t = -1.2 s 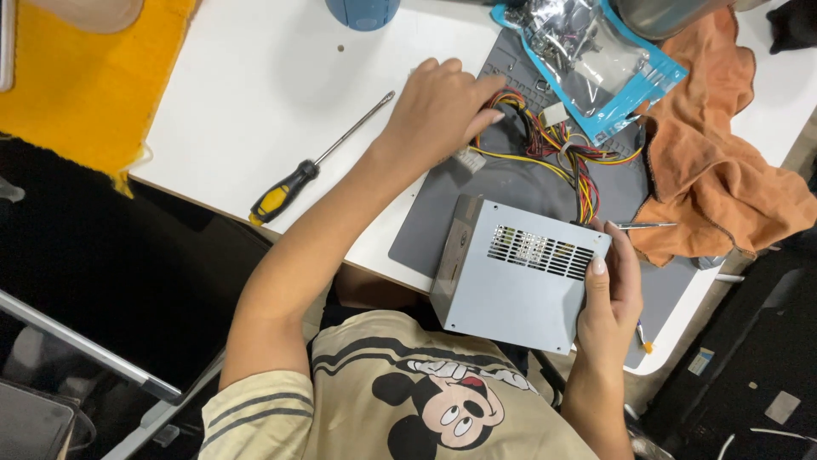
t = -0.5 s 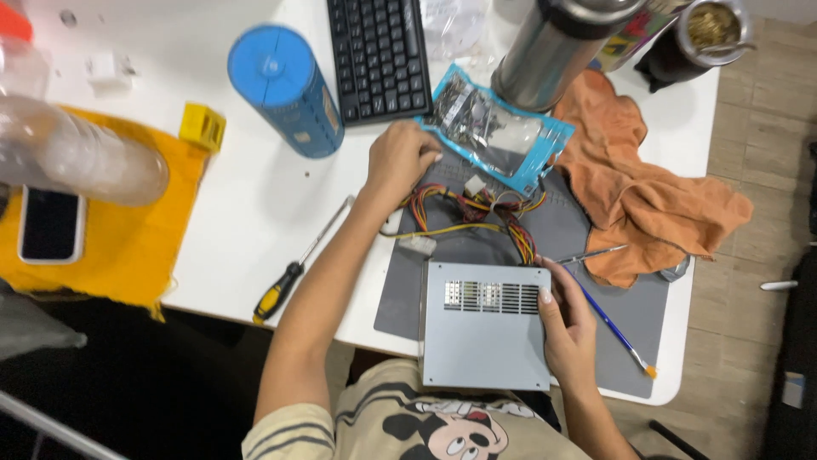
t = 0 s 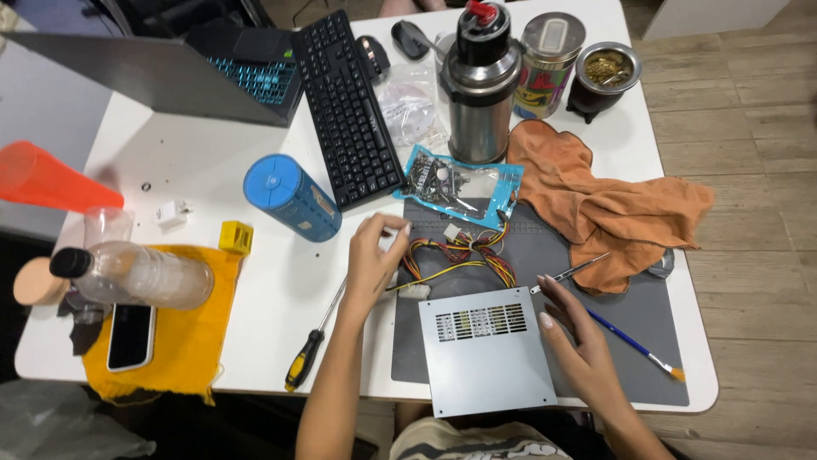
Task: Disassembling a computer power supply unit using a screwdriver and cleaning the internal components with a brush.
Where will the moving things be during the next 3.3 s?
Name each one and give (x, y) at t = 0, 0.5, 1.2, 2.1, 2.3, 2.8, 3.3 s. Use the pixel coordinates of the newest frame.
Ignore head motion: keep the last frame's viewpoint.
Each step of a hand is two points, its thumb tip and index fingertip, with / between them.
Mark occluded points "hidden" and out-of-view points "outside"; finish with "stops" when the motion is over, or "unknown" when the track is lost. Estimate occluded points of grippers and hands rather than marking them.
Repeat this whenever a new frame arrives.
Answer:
green precision screwdriver: hidden (581, 323) (581, 323) (576, 333) (589, 336) (609, 358) (629, 393)
left hand: (405, 230)/(407, 230) (403, 380)/(393, 385) (509, 455)/(509, 451) (513, 410)/(534, 407) (541, 405)/(558, 401) (546, 405)/(567, 395) (547, 400)/(557, 386)
right hand: (547, 320)/(544, 281) (679, 365)/(621, 309) outside/(513, 447) (581, 348)/(588, 332) (589, 352)/(593, 337) (603, 367)/(610, 358) (604, 397)/(615, 391)

